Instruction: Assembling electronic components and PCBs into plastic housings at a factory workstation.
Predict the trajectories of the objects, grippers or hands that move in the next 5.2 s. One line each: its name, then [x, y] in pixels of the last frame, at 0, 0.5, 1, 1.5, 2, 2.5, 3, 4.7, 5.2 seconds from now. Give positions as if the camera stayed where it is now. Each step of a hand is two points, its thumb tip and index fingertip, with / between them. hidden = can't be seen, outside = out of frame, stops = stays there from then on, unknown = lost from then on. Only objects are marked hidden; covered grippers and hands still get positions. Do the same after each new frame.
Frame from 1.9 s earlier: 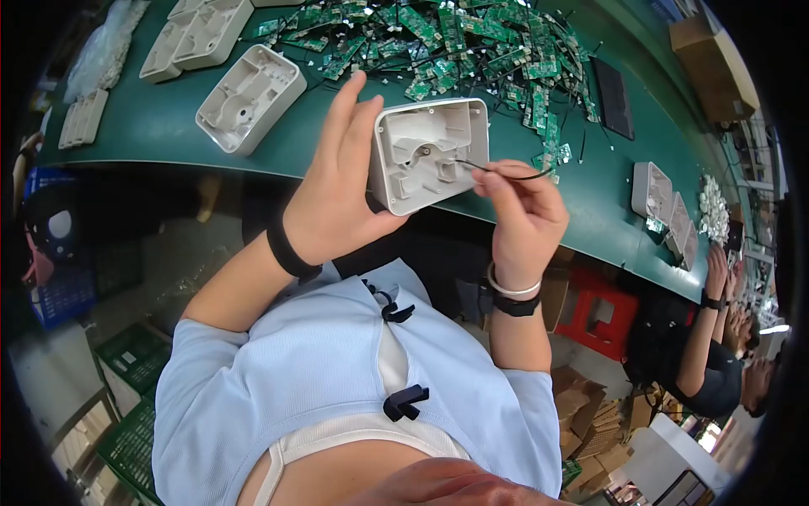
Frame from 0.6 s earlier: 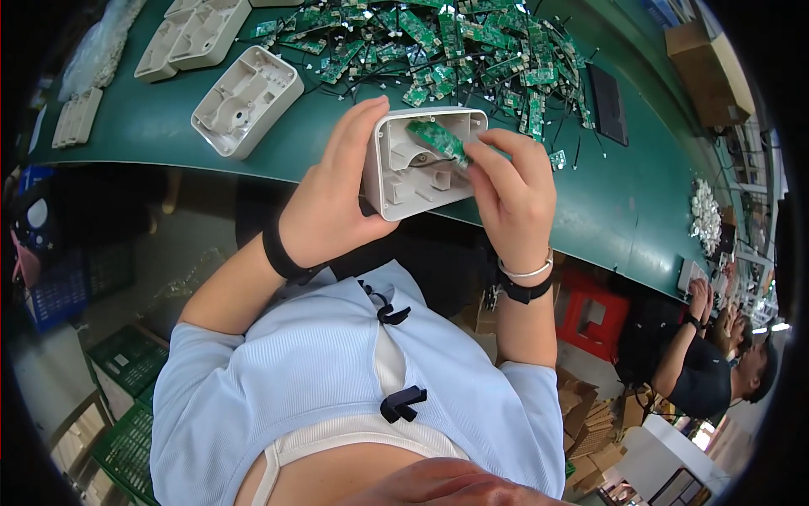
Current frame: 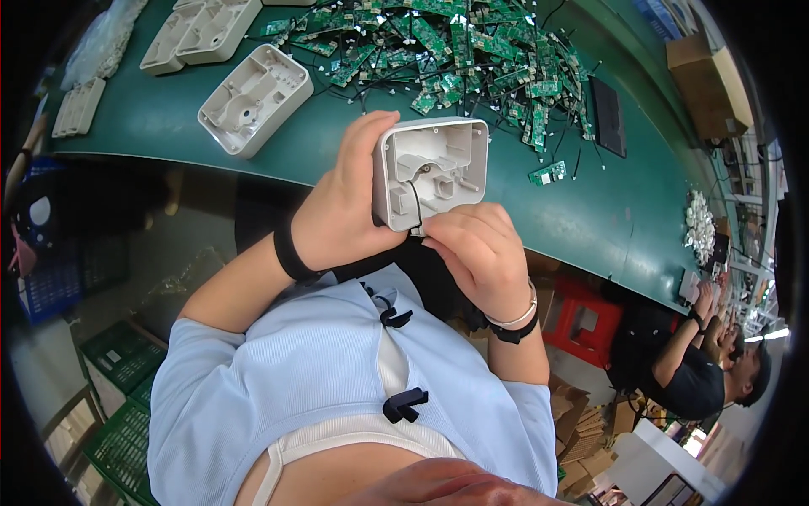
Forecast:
white plastic housing: [430, 171] [421, 162] [428, 176] [652, 229] [657, 234] [662, 241] stops
white plastic housing: [255, 100] [255, 100] [255, 100] [255, 100] [269, 126] [408, 177] [415, 170] stops
green circuit board with wire: hidden hidden hidden hidden hidden [589, 111] [555, 173] [456, 197] [418, 231]
left hand: [405, 218]/[397, 116] [399, 210]/[381, 107] [397, 246]/[383, 122] [251, 169]/[196, 98] [258, 187]/[207, 108] [365, 229]/[360, 129] [376, 220]/[372, 119] [384, 221]/[376, 120] [388, 227]/[371, 119]
right hand: [429, 248]/[429, 229] [422, 225]/[431, 214] [438, 234]/[437, 223] [641, 248]/[642, 246] [646, 210]/[650, 204] [640, 112]/[630, 98] [515, 166]/[503, 156] [447, 203]/[461, 184] [426, 240]/[431, 230]

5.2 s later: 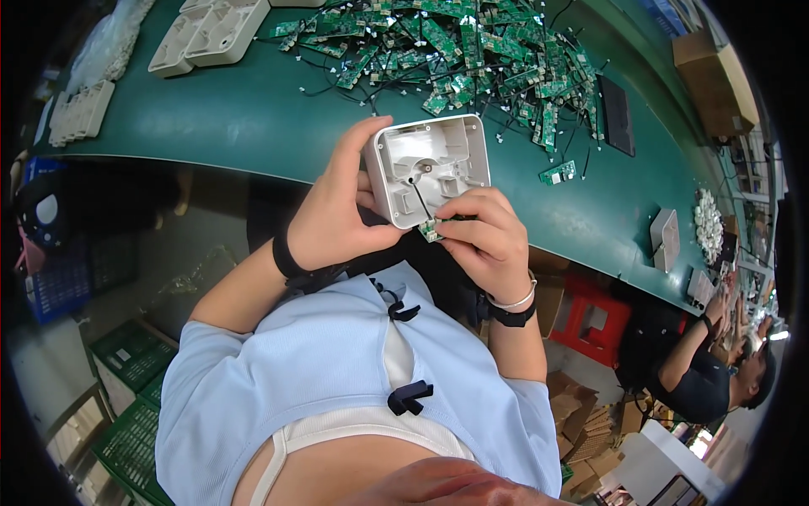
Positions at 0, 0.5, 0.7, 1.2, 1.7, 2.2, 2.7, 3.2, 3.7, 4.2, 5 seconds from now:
white plastic housing: [429, 170] [422, 167] [412, 166] [634, 196] [654, 202] [659, 223] [662, 232] stops
white plastic housing: [226, 32] [226, 32] [226, 32] [223, 31] [224, 27] [217, 48] [274, 124] [286, 126] [408, 152] [428, 160] [431, 167]
white plastic housing: [176, 43] [176, 43] [176, 43] [175, 41] [180, 38] [171, 51] [211, 100] [217, 100] [223, 107] stops
green circuit board with wire: hidden hidden hidden hidden hidden hidden hidden [597, 126] [600, 139] [502, 154] [465, 146]
left hand: [401, 227]/[384, 120] [401, 227]/[383, 124] [394, 228]/[372, 123] [227, 58]/[190, 26] [226, 57]/[189, 42] [209, 83]/[181, 69] [259, 180]/[222, 141] [279, 182]/[250, 138] [370, 211]/[376, 130] [390, 211]/[394, 108] [394, 217]/[402, 116]
right hand: [439, 239]/[444, 230] [425, 227]/[430, 210] [418, 223]/[419, 207] [620, 233]/[621, 229] [646, 221]/[649, 220] [654, 240]/[655, 237] [627, 183]/[630, 175] [638, 129]/[632, 119] [544, 148]/[543, 135] [445, 179]/[446, 170] [481, 176]/[491, 164]

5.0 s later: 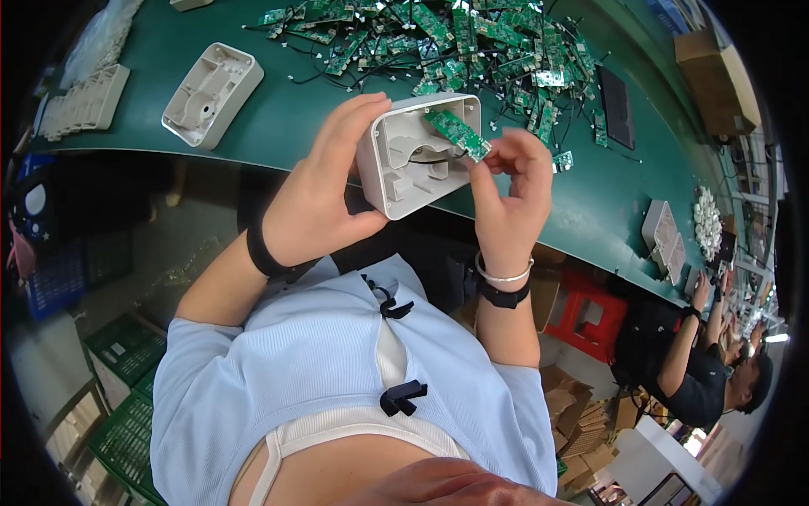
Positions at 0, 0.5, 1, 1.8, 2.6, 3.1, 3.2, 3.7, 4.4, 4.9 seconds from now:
white plastic housing: [420, 153] [414, 147] [412, 148] [626, 200] [653, 217] [659, 226] stops
white plastic housing: [212, 95] [212, 95] [212, 95] [212, 95] [204, 99] [285, 129] [306, 131] [345, 140] [379, 146] [380, 152]
green circuit board with wire: [458, 133] [422, 203] [409, 214] [612, 240] hidden hidden hidden hidden hidden hidden
green circuit board with wire: [600, 128] [600, 128] [600, 128] [600, 128] [600, 128] [600, 128] [603, 136] [607, 147] [463, 165] [445, 159]
left hand: [382, 205]/[389, 100] [373, 210]/[373, 100] [374, 207]/[365, 103] [172, 129]/[129, 103] [199, 134]/[156, 107] [268, 191]/[216, 106] [287, 199]/[241, 102] [317, 198]/[281, 100] [351, 206]/[335, 96] [356, 207]/[343, 99]
right hand: [473, 164]/[484, 152] [430, 216]/[430, 203] [413, 210]/[421, 190] [612, 237]/[616, 231] [655, 222]/[657, 209] [624, 161]/[621, 155] [625, 167]/[623, 160] [622, 182]/[619, 179] [407, 176]/[404, 163] [379, 180]/[378, 166]

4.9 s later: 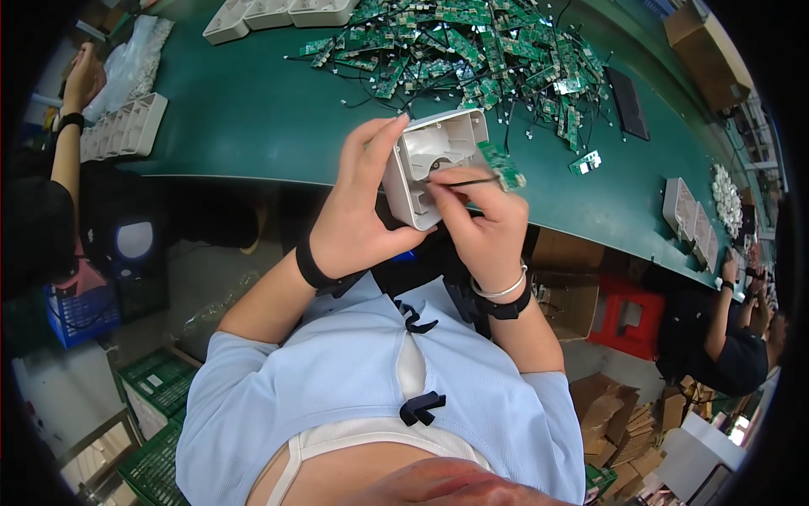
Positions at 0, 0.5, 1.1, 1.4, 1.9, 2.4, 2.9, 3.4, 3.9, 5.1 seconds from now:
white plastic housing: [436, 167] [436, 168] [430, 163] [433, 166] [428, 161] [439, 172] [640, 196] [654, 192] [672, 201] [676, 202]
white plastic housing: [322, 9] [322, 9] [322, 9] [322, 9] [322, 9] [322, 9] [311, 4] [297, 8] [291, 21] [386, 144]
white plastic housing: [269, 11] [269, 11] [269, 11] [269, 11] [269, 11] [269, 11] outside [265, 3] [238, 11] [323, 98]
green circuit board with wire: [501, 164] [507, 164] [499, 168] [443, 219] [430, 222] [442, 231] [649, 231] [664, 223] hidden hidden
green circuit board with wire: [585, 163] [585, 163] [585, 163] [585, 163] [585, 163] [585, 163] [585, 163] [585, 163] [585, 163] [606, 124]
left hand: [420, 218]/[409, 116] [416, 221]/[399, 119] [409, 219]/[392, 120] [413, 222]/[388, 123] [410, 215]/[378, 118] [400, 219]/[386, 110] [274, 0]/outside [274, 12]/[261, 15] [241, 27]/[242, 30] [367, 167]/[350, 129]
right hand: [439, 191]/[438, 179] [475, 187]/[484, 173] [491, 178]/[502, 162] [448, 234]/[456, 222] [436, 224]/[443, 212] [455, 229]/[446, 217] [634, 229]/[633, 221] [650, 215]/[650, 211] [675, 229]/[677, 220] [633, 121]/[625, 112]

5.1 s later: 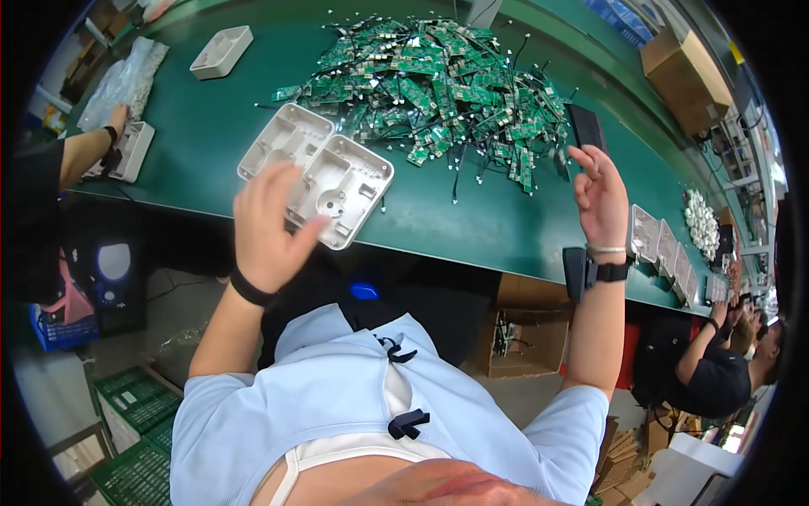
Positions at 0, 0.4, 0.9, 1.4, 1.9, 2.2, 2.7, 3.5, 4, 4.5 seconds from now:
white plastic housing: [341, 190] [354, 196] [450, 209] [454, 212] [459, 219] [437, 215] [431, 211] [427, 211] [441, 221] [438, 216]
green circuit board with wire: [561, 162] [554, 178] [563, 213] [518, 211] [517, 225] [509, 232] [503, 226] [506, 219] [473, 267] [449, 271]
left hand: [320, 213]/[305, 177] [354, 256]/[350, 221] [414, 260]/[439, 221] [420, 257]/[431, 166] [425, 263]/[432, 173] [424, 274]/[429, 186] [422, 269]/[416, 178] [411, 262]/[415, 172] [419, 263]/[419, 177] [417, 265]/[407, 173]
right hand: [590, 156]/[583, 147] [582, 192]/[572, 187] [552, 222]/[548, 212] [473, 232]/[478, 226] [459, 229]/[465, 228] [451, 238]/[455, 239] [446, 237]/[451, 232] [490, 223]/[507, 207] [465, 272]/[472, 253] [451, 283]/[456, 272]

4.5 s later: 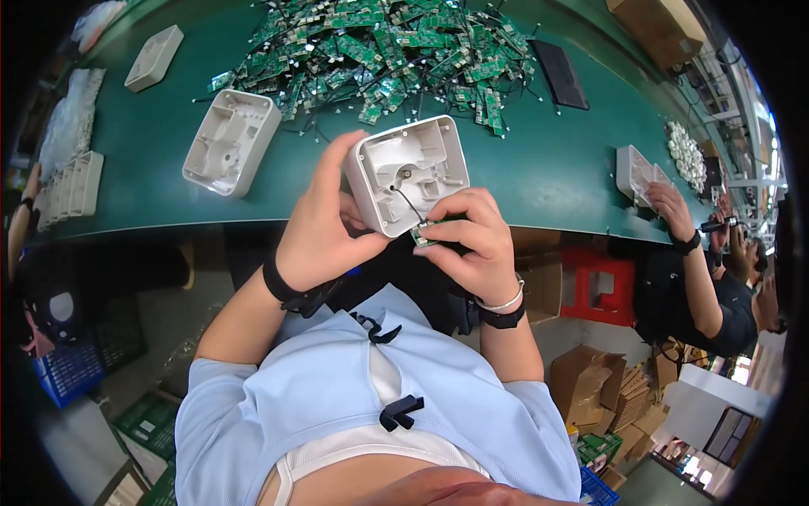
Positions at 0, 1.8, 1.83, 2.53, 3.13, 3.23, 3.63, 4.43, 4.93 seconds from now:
white plastic housing: [407, 175] [644, 177] stops
white plastic housing: [231, 142] [246, 149] [256, 153] [367, 178] [377, 178] [381, 181] [380, 183] [388, 184] [388, 182]
green circuit board with wire: hidden hidden hidden [524, 61] [457, 154] [448, 157] [427, 163] [393, 134] [395, 153]
left hand: [387, 233]/[359, 136] [247, 205]/[182, 148] [255, 211]/[189, 146] [348, 241]/[317, 145] [366, 242]/[323, 143] [366, 244]/[327, 144] [370, 247]/[329, 149] [370, 247]/[337, 145] [365, 247]/[339, 146]
right hand: [429, 246]/[431, 234] [582, 123]/[583, 109] [565, 109]/[566, 96] [571, 105]/[570, 102] [408, 192]/[406, 185] [399, 194]/[395, 190] [405, 195]/[395, 195] [428, 168]/[418, 150] [430, 179]/[404, 171]

